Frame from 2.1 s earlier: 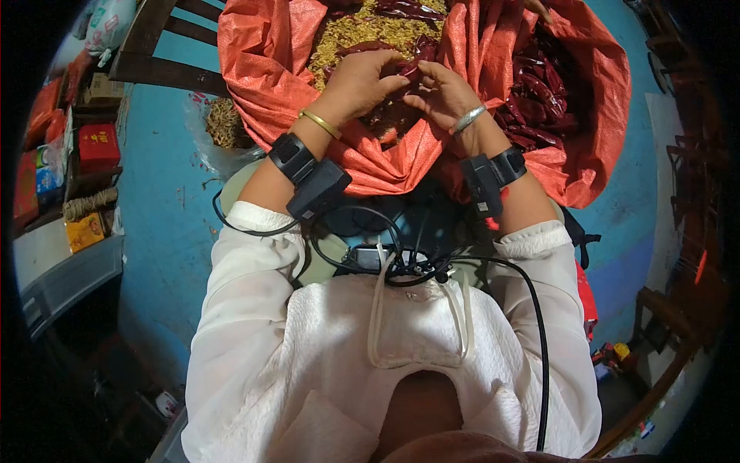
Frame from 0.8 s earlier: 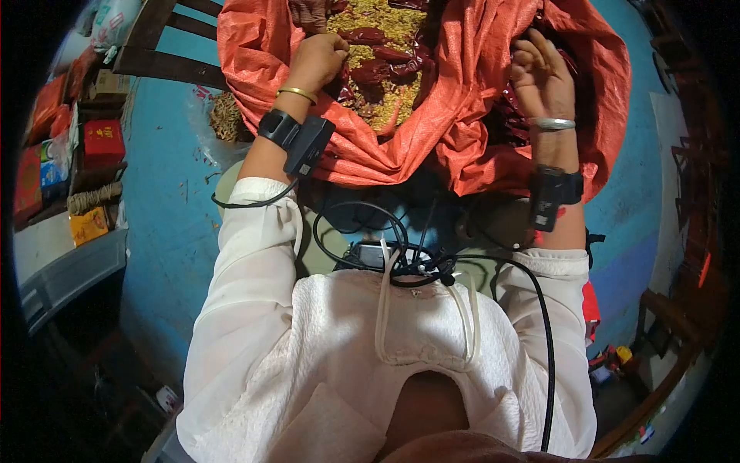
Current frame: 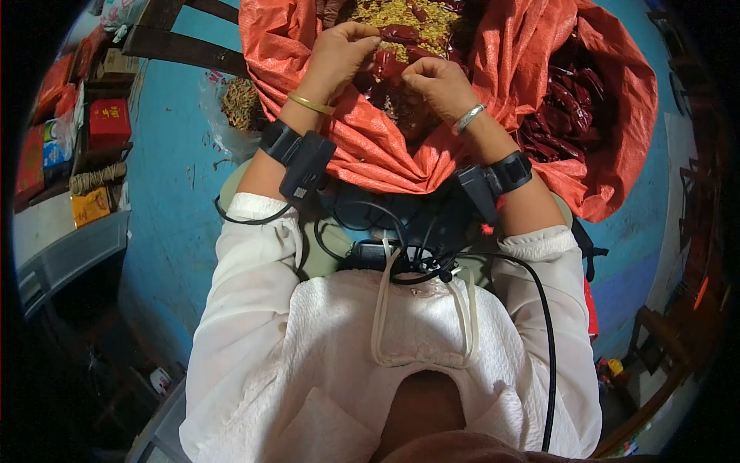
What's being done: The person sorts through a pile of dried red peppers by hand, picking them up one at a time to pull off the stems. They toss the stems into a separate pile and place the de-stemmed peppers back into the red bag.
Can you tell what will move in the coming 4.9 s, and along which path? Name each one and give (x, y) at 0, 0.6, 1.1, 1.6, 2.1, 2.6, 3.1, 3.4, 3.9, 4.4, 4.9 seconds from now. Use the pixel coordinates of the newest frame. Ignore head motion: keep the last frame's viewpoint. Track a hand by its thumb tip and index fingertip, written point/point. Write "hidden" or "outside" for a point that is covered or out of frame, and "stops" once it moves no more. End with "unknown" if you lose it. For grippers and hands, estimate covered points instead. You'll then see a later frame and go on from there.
dried red pepper: (421, 54) (421, 54) (420, 59) (434, 56) (428, 65) (430, 68) (458, 74) (448, 72) (430, 75) (420, 43) hidden
left hand: (380, 37)/(379, 34) (382, 49)/(376, 46) (377, 35)/(376, 43) (385, 38)/(390, 41) (177, 69)/(179, 62) (355, 78)/(353, 61) (422, 78)/(422, 63) (392, 67)/(392, 53) (405, 69)/(414, 60) (396, 48)/(400, 34) (413, 71)/(409, 59)
right hand: (402, 76)/(402, 79) (435, 80)/(437, 77) (432, 67)/(436, 53) (437, 65)/(433, 65) (437, 76)/(437, 73) (438, 79)/(437, 77) (466, 78)/(461, 77) (455, 79)/(451, 76) (446, 67)/(456, 59) (450, 60)/(451, 52) (432, 61)/(432, 55)

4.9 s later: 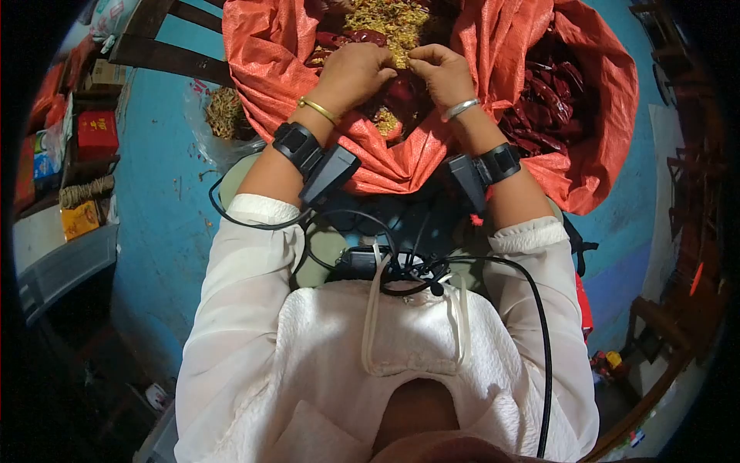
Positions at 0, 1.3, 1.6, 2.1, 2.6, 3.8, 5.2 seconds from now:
left hand: (391, 73)/(387, 61) (400, 42)/(404, 35) (396, 32)/(401, 26) (362, 18)/(364, 24) (391, 26)/(388, 19) (411, 29)/(410, 21) (200, 27)/(199, 19)
right hand: (409, 62)/(409, 57) (416, 87)/(424, 70) (422, 80)/(432, 61) (421, 71)/(424, 59) (424, 76)/(430, 71) (431, 78)/(428, 79) (428, 87)/(427, 83)

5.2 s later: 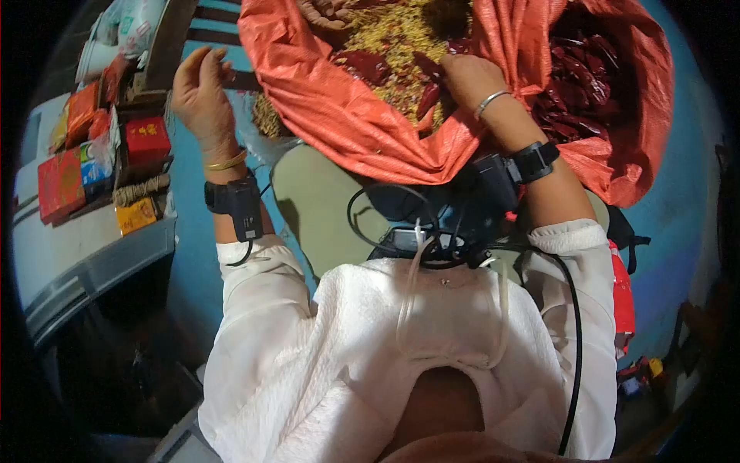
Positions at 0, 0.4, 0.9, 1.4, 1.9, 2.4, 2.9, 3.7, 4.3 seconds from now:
dried red pepper: (429, 66) (428, 74) (429, 68) (428, 68) (419, 30) (407, 11) stops
left hand: (212, 55)/(210, 48) (222, 80)/(220, 75) (413, 5)/outside (383, 40)/(393, 29) (381, 21)/(372, 7) (386, 46)/(376, 35) (383, 26)/(377, 23) (404, 50)/(403, 41) (339, 34)/(340, 28)
right hand: (452, 74)/(451, 70) (448, 84)/(449, 76) (449, 75)/(449, 71) (448, 78)/(447, 72) (432, 50)/(433, 30) (435, 109)/(436, 103) (425, 58)/(428, 51) (445, 90)/(441, 78) (440, 84)/(443, 78)

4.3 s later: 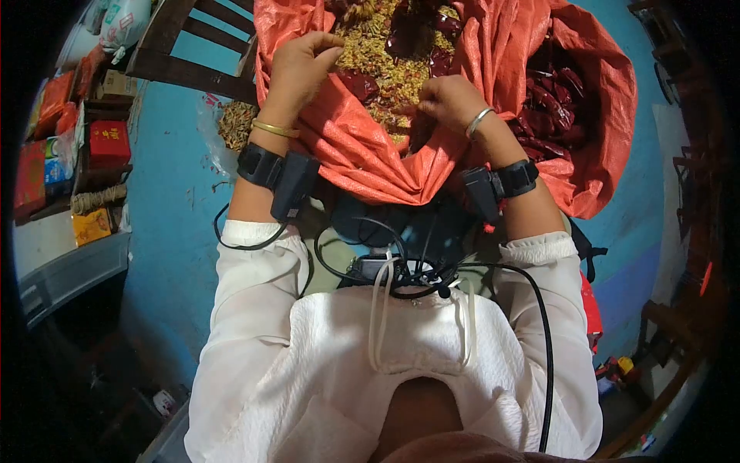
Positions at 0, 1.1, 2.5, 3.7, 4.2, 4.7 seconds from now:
left hand: (340, 48)/(340, 43) (366, 31)/(369, 27) (223, 104)/(222, 107) (362, 31)/(359, 29) (365, 44)/(360, 37) (389, 34)/(386, 25)
right hand: (423, 108)/(425, 103) (427, 87)/(422, 82) (421, 81)/(416, 77) (461, 101)/(455, 95) (454, 99)/(447, 93) (449, 100)/(443, 95)

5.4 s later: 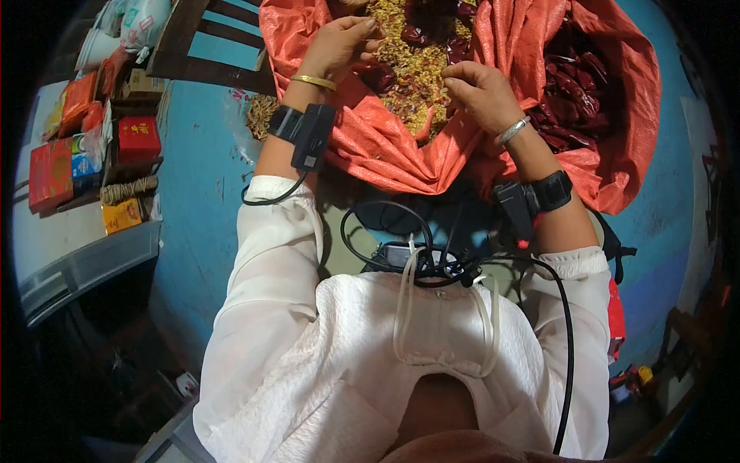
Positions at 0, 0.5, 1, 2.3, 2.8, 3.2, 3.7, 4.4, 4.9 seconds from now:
left hand: (369, 22)/(377, 23) (233, 42)/(246, 38) (351, 33)/(356, 34) (286, 50)/(293, 49) (371, 66)/(365, 54) (396, 65)/(395, 58) (561, 129)/(566, 115) (481, 111)/(483, 106) (484, 96)/(497, 81)
right hand: (449, 82)/(444, 78) (448, 83)/(443, 75) (452, 82)/(447, 76) (445, 80)/(441, 73) (450, 80)/(445, 75) (590, 78)/(590, 73) (484, 132)/(489, 113) (538, 163)/(537, 150) (549, 122)/(555, 97)

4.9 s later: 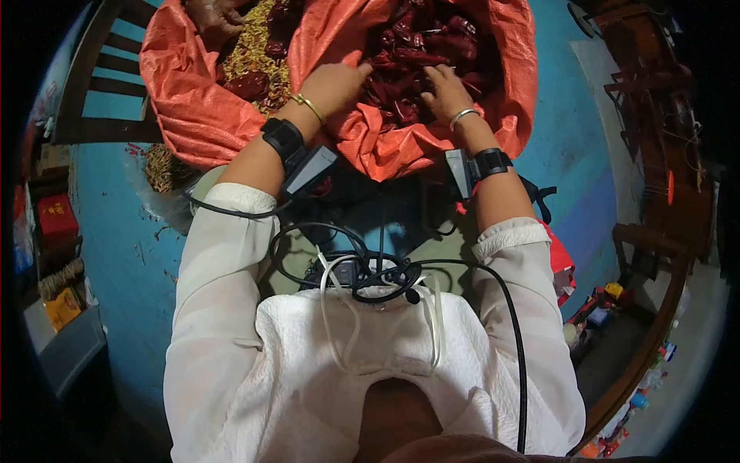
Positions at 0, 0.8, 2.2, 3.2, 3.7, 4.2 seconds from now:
left hand: (354, 87)/(364, 69) (390, 107)/(395, 95) (233, 26)/(252, 25) (373, 60)/(365, 51) (390, 82)/(385, 68) (405, 101)/(405, 84)
right hand: (425, 93)/(427, 69) (423, 124)/(419, 112) (421, 80)/(416, 80) (432, 75)/(428, 67) (431, 81)/(432, 75) (432, 74)/(424, 79)

